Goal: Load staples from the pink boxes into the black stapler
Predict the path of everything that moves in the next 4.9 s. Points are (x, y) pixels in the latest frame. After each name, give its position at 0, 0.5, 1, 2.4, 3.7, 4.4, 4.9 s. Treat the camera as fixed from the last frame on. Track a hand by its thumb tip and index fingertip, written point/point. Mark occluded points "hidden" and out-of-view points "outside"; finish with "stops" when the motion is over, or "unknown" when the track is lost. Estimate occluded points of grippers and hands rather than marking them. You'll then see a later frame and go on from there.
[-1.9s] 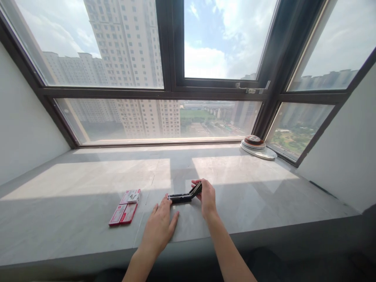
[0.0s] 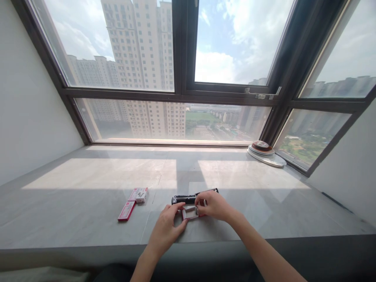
black stapler: (189, 198) (189, 198) (189, 198) (188, 199) (192, 199) (177, 200) (205, 201)
pink staple box with sliding tray: (190, 212) (198, 213) (198, 214) (198, 217) (198, 217) (198, 217) (200, 214)
left hand: (184, 220)/(186, 204) (189, 212)/(190, 212) (191, 211)/(187, 217) (178, 208)/(176, 202) (179, 208)/(177, 203) (176, 208)/(176, 199) (189, 228)/(207, 213)
right hand: (200, 208)/(197, 209) (205, 217)/(202, 213) (198, 214)/(196, 212) (181, 201)/(179, 200) (207, 196)/(209, 201) (185, 202)/(185, 198) (205, 194)/(206, 192)

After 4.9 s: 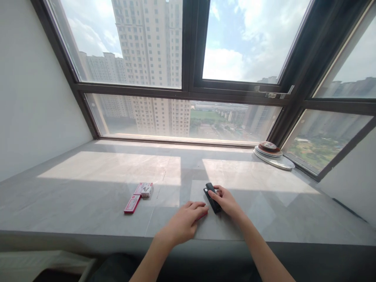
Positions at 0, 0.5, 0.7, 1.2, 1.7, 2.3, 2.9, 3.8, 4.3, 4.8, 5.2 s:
black stapler: (212, 198) (203, 205) (203, 206) (203, 206) (203, 206) (203, 207) (204, 205) (204, 206) (245, 197) (268, 198) (268, 198)
pink staple box with sliding tray: (205, 211) (196, 211) (197, 216) (197, 216) (197, 216) (197, 216) (197, 219) (198, 221) (243, 211) (264, 209) (262, 208)
pink staple box: (132, 204) (132, 204) (141, 208) (163, 219) (197, 210) (196, 211) (196, 214) (197, 218) (242, 208) (263, 206) (262, 205)
pink staple box: (139, 190) (139, 190) (139, 190) (139, 190) (139, 190) (139, 209) (197, 209) (197, 208) (241, 201) (263, 200) (262, 201)
small white printed box: (147, 190) (147, 190) (147, 190) (147, 190) (147, 190) (147, 190) (147, 190) (194, 194) (236, 189) (255, 189) (252, 189)
left hand: (194, 224)/(211, 211) (197, 222)/(196, 198) (159, 202)/(152, 194) (167, 226)/(164, 209) (201, 221)/(200, 199) (145, 214)/(141, 199) (210, 227)/(204, 199) (196, 194)/(197, 196) (237, 189)/(235, 188) (256, 188)/(246, 184) (189, 202)/(189, 196)
right hand: (210, 192)/(211, 191) (204, 199)/(204, 196) (206, 200)/(206, 196) (205, 200)/(205, 197) (205, 201)/(204, 198) (205, 201)/(204, 202) (207, 201)/(205, 200) (200, 225)/(201, 207) (246, 212)/(244, 207) unknown

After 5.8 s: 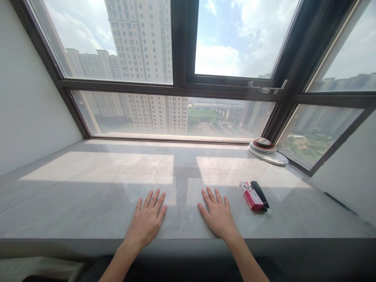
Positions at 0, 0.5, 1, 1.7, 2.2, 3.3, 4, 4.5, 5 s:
left hand: (165, 209)/(167, 193) (164, 208)/(167, 193) (174, 196)/(173, 184) (183, 181)/(179, 172) (188, 171)/(184, 165) (187, 160)/(186, 154) (187, 160)/(183, 154) (187, 158)/(184, 150) (187, 159)/(182, 150)
right hand: (201, 205)/(203, 191) (200, 202)/(203, 189) (199, 197)/(201, 185) (193, 181)/(198, 173) (190, 173)/(195, 167) (190, 162)/(194, 157) (192, 158)/(193, 156) (192, 158)/(195, 163) (191, 158)/(193, 153)

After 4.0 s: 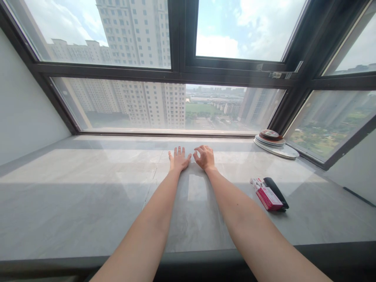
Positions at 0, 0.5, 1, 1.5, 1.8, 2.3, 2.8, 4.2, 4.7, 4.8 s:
right hand: (196, 152)/(197, 150) (196, 152)/(200, 158) (194, 153)/(197, 147) (193, 154)/(201, 144) (193, 155)/(200, 148) (194, 157)/(200, 151) (196, 164)/(201, 156) (206, 190)/(209, 176) (226, 204)/(221, 194) (255, 197)/(249, 190)

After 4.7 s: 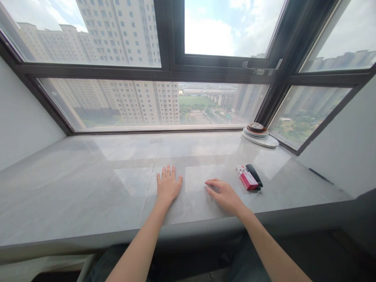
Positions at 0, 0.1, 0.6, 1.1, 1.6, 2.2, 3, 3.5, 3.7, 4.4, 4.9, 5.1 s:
black stapler: (255, 176) (255, 176) (231, 180) (204, 185) (207, 188) (205, 189) (187, 184) (199, 184) stops
pink staple box with sliding tray: (249, 186) (246, 187) (225, 191) (215, 194) (184, 200) (184, 200) (184, 200) (189, 203) (186, 203) (181, 203) (181, 203) (189, 201)
pink staple box: (249, 184) (245, 185) (224, 187) (182, 189) (158, 182) (154, 183) stops
pink staple box: (250, 179) (246, 180) (224, 182) (182, 184) (151, 180) (141, 198) stops
small white printed box: (241, 169) (241, 169) (220, 171) (182, 173) stops
left hand: (181, 177)/(175, 168) (182, 184)/(178, 172) (188, 200)/(184, 190) (186, 189)/(179, 179) (156, 179)/(151, 179) (184, 189)/(183, 180) (183, 207)/(185, 192) (182, 209)/(182, 201) (182, 209)/(181, 201) (179, 208)/(180, 199) (177, 207)/(176, 199) (172, 200)/(171, 207)
right hand: (212, 186)/(209, 179) (233, 179)/(230, 175) (232, 179)/(228, 182) (206, 184)/(205, 183) (211, 186)/(210, 185) (205, 192)/(208, 183) (186, 177)/(186, 176) (208, 188)/(208, 196) (191, 197)/(195, 204) (181, 187)/(181, 188) (190, 199)/(191, 202) (202, 193)/(206, 201)

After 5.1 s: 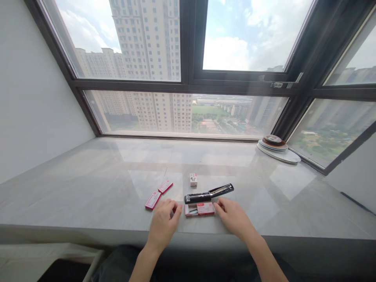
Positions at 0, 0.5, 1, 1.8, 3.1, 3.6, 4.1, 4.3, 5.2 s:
black stapler: (209, 194) (210, 193) (195, 194) (201, 193) (217, 196) (158, 193) (154, 189) stops
pink staple box with sliding tray: (200, 209) (200, 207) (200, 207) (165, 198) hidden hidden hidden (144, 198) (144, 198)
pink staple box: (166, 186) (166, 186) (166, 186) (169, 184) hidden hidden hidden (142, 183) (142, 183)
small white printed box: (193, 179) (193, 179) (193, 179) (193, 179) (195, 179) (164, 185) (153, 183) (149, 182) (149, 182)
left hand: (183, 206)/(182, 212) (196, 206)/(196, 200) (204, 209)/(198, 205) (170, 197)/(171, 185) (203, 190)/(202, 177) (152, 193)/(158, 183) (154, 190)/(158, 179) (191, 194)/(192, 182) (196, 196)/(193, 182)
right hand: (213, 203)/(216, 212) (226, 196)/(227, 188) (194, 195)/(197, 191) (203, 194)/(204, 192) (219, 194)/(216, 193) (158, 196)/(156, 191) (186, 186)/(187, 179) (209, 193)/(209, 182) (212, 199)/(214, 185)

